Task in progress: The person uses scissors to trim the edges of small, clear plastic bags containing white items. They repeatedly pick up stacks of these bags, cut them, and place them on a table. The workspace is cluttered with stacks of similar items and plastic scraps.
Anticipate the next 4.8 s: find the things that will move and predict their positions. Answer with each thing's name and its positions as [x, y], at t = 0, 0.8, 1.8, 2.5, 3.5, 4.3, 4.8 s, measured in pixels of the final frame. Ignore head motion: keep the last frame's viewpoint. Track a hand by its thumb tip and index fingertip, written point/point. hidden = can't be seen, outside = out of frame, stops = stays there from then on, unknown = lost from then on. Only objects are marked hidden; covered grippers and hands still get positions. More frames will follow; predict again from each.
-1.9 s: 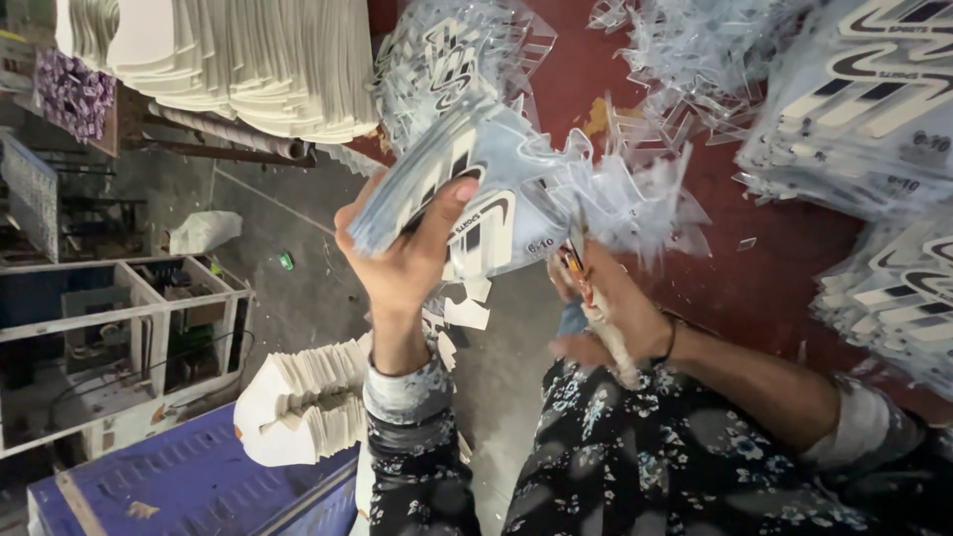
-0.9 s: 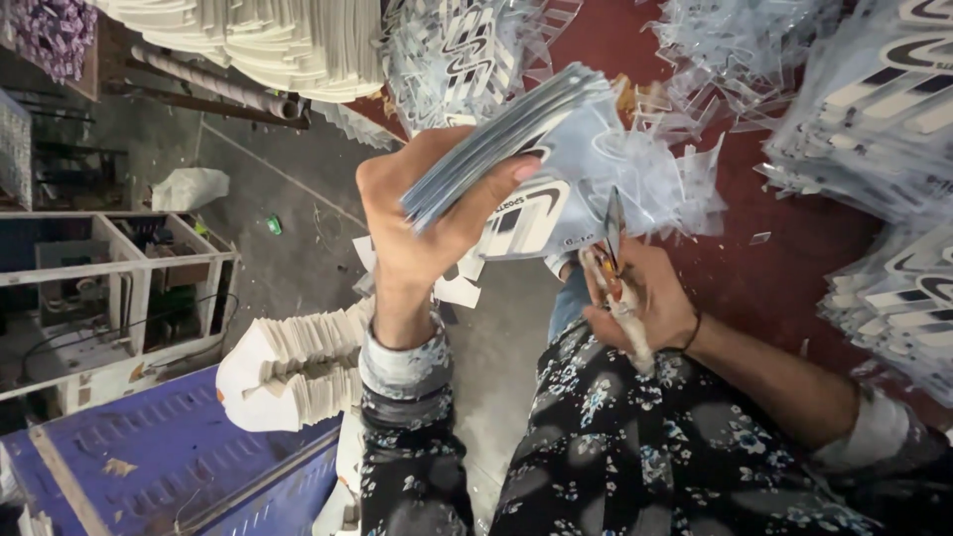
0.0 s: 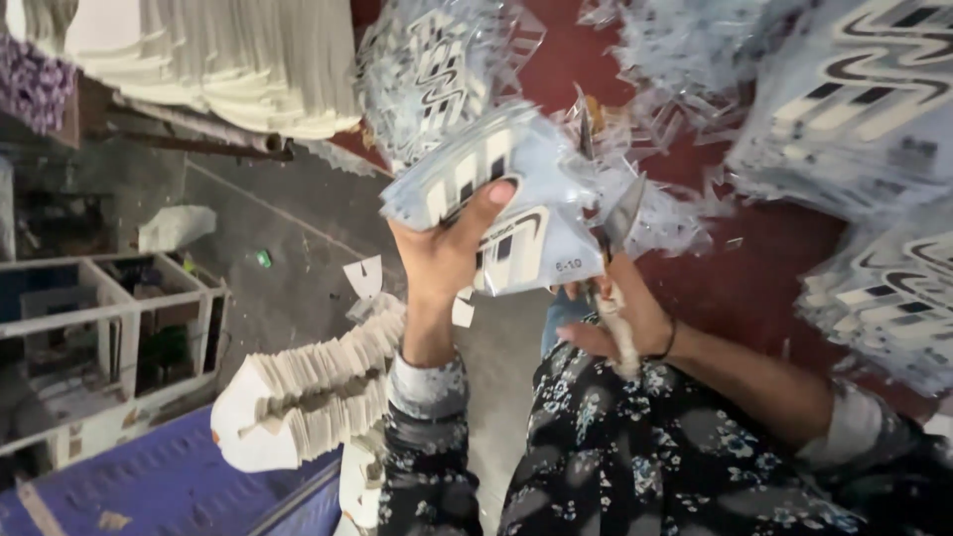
large scissors with cloth-wrapped handles: [603, 275] [615, 253] [646, 290] [592, 283] [811, 271] [777, 234] [800, 291]
stack of clear printed plastic sheets: [499, 201] [512, 205] [413, 195] [458, 197] outside [937, 45] [937, 45]
heap of clear plastic scraps: [692, 42] [692, 42] [692, 42] [692, 42] [692, 42] [759, 27] [851, 9]
left hand: [503, 185]/[484, 153] [512, 191]/[491, 162] [397, 186]/[386, 158] [451, 187]/[427, 160] outside [705, 106]/[658, 49] [694, 90]/[706, 54]
right hand: [562, 338]/[562, 272] [591, 312]/[585, 272] [660, 408]/[612, 291] [574, 347]/[582, 329] [812, 323]/[852, 307] [748, 294]/[816, 304] [785, 346]/[818, 360]

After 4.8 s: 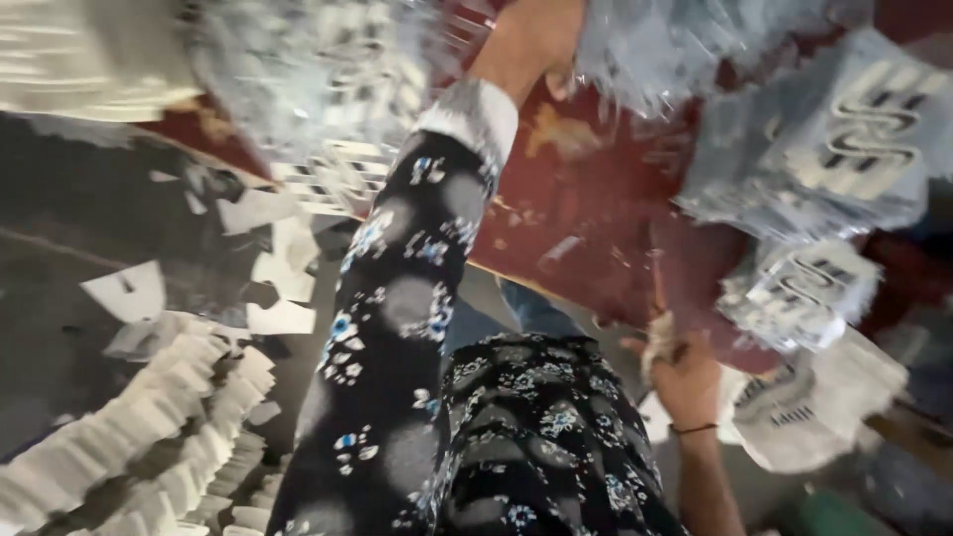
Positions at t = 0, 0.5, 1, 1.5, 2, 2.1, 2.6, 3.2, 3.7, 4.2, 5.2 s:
large scissors with cloth-wrapped handles: [658, 305] [652, 271] [562, 341] stops
stack of clear printed plastic sheets: hidden hidden hidden hidden hidden hidden hidden [340, 284] [377, 305] [343, 257] [388, 346]
heap of clear plastic scraps: [685, 37] outside outside outside outside stops
left hand: [545, 91]/[554, 53] [337, 240]/[318, 207] [226, 340]/[200, 319] [237, 343]/[206, 329] [326, 314]/[295, 292] [348, 310]/[320, 286] [417, 321]/[384, 300] [395, 328]/[342, 275] [322, 324]/[334, 261] [275, 263]/[319, 190] [338, 358]/[361, 282]
right hand: [638, 349]/[659, 357] [634, 299]/[670, 281] [555, 166]/[581, 130] [577, 81]/[566, 21] [398, 143]/[355, 59] [418, 160]/[388, 97] [438, 200]/[422, 159] [399, 294]/[365, 282] [518, 161]/[518, 106] [526, 138]/[495, 109] [384, 280]/[357, 255]

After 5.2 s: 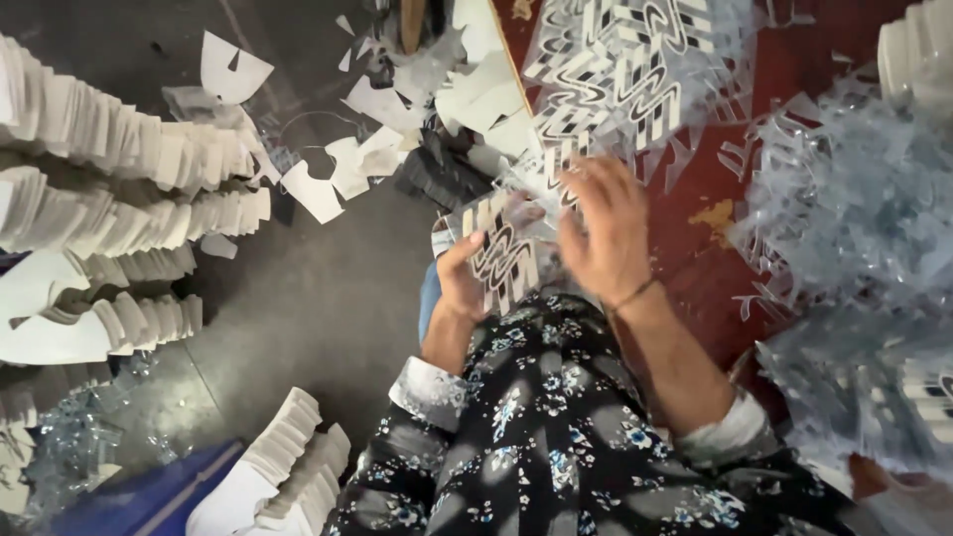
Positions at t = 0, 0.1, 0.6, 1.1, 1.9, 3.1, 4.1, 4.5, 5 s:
stack of clear printed plastic sheets: [503, 253] [495, 247] [464, 264] [432, 294] [479, 310] [479, 263] [452, 153] [445, 144] [418, 148]
left hand: [470, 226]/[523, 192] [445, 223]/[511, 192] [415, 266]/[463, 222] [404, 310]/[443, 236] [416, 298]/[484, 246] [438, 261]/[482, 231] [442, 144]/[488, 117] [447, 131]/[499, 141] [409, 119]/[469, 114]
right hand: [559, 206]/[559, 170] [576, 196]/[578, 170] [660, 181]/[660, 171] [691, 216]/[689, 200] [501, 367]/[457, 257] [516, 307]/[500, 288] [816, 106]/[809, 96] [468, 163]/[475, 142] [628, 92]/[668, 59]

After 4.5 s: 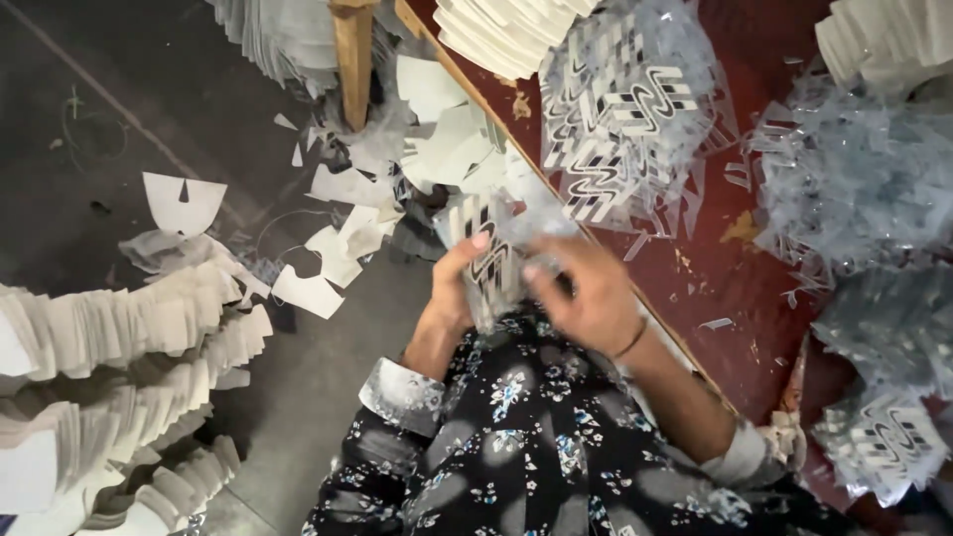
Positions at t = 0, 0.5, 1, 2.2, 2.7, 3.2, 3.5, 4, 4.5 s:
large scissors with cloth-wrapped handles: [792, 402] [792, 402] [792, 402] [792, 402] [792, 402] [792, 402] [795, 431] [805, 484] [905, 523]
stack of clear printed plastic sheets: [488, 256] [467, 269] [497, 271] [568, 311] [671, 313] [693, 304] [713, 318] [741, 341] [720, 380]
left hand: [484, 242]/[526, 231] [457, 249]/[502, 222] [468, 249]/[515, 217] [560, 346]/[589, 255] [661, 330]/[690, 281] [680, 284]/[678, 276] [705, 302]/[695, 291] [723, 334]/[721, 324] [686, 365]/[704, 356]
right hand: [526, 276]/[524, 252] [627, 155]/[656, 119] [581, 277]/[571, 246] [581, 318]/[579, 301] [684, 334]/[700, 315] [728, 448]/[751, 448] [708, 452]/[738, 450] [731, 509]/[663, 453] outside/[709, 465]

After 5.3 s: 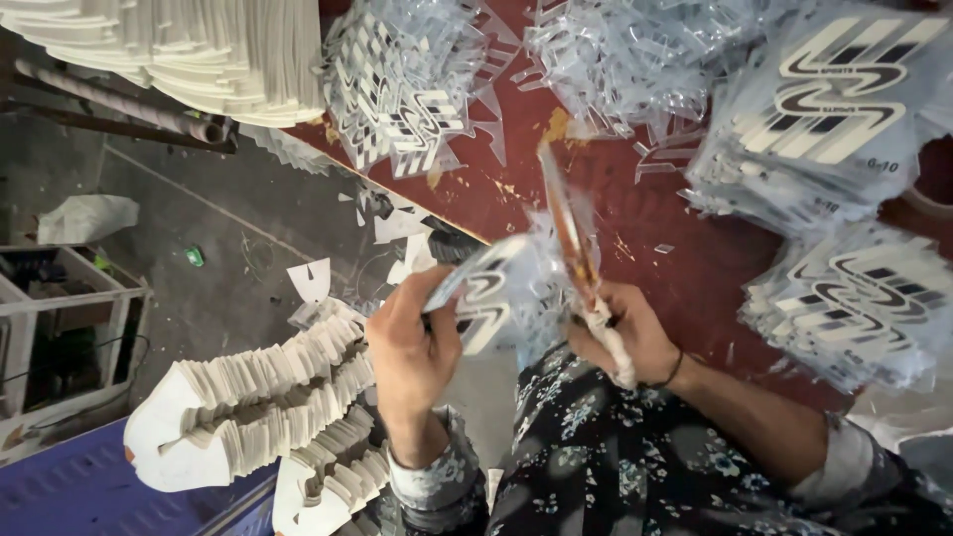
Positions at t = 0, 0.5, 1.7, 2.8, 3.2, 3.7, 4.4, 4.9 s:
large scissors with cloth-wrapped handles: [587, 290] [594, 324] [597, 296] [601, 271] [554, 324] [594, 223] [690, 239] [685, 265]
stack of clear printed plastic sheets: [491, 295] [453, 229] [496, 252] [489, 227] [434, 118] [479, 114] outside [860, 67]
left hand: [442, 283]/[443, 271] [405, 225]/[399, 223] [464, 257]/[457, 246] [442, 231]/[434, 221] [392, 119]/[381, 104] [434, 112]/[417, 100] outside [764, 35]/[705, 5]
right hand: [563, 348]/[571, 314] [613, 428]/[589, 375] [585, 421]/[563, 320] [597, 345]/[596, 331] [580, 419]/[542, 371] [552, 335]/[546, 252] [654, 282]/[634, 245] [674, 308]/[717, 290]

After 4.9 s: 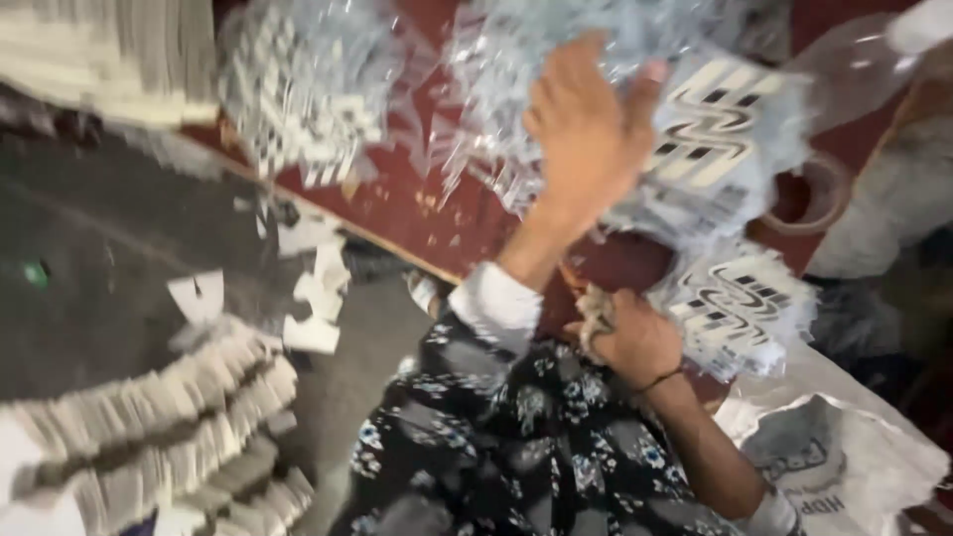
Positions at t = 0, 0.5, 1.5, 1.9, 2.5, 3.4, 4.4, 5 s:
large scissors with cloth-wrapped handles: [581, 293] [562, 293] [570, 324] [607, 330] [636, 372] [505, 255] stops
heap of clear plastic scraps: [514, 82] [514, 82] [639, 74] [582, 55] stops
left hand: [636, 92]/[586, 59] [461, 287]/[429, 242] [568, 71]/[565, 24] [502, 235]/[461, 177] [577, 197]/[525, 155] [365, 275]/[354, 251] [215, 278]/[250, 246] [243, 283]/[273, 254]
right hand: [573, 332]/[611, 315] [577, 341]/[625, 335] [554, 368]/[592, 377] [587, 368]/[626, 376] [617, 406]/[651, 411] [450, 253]/[463, 210] outside unknown

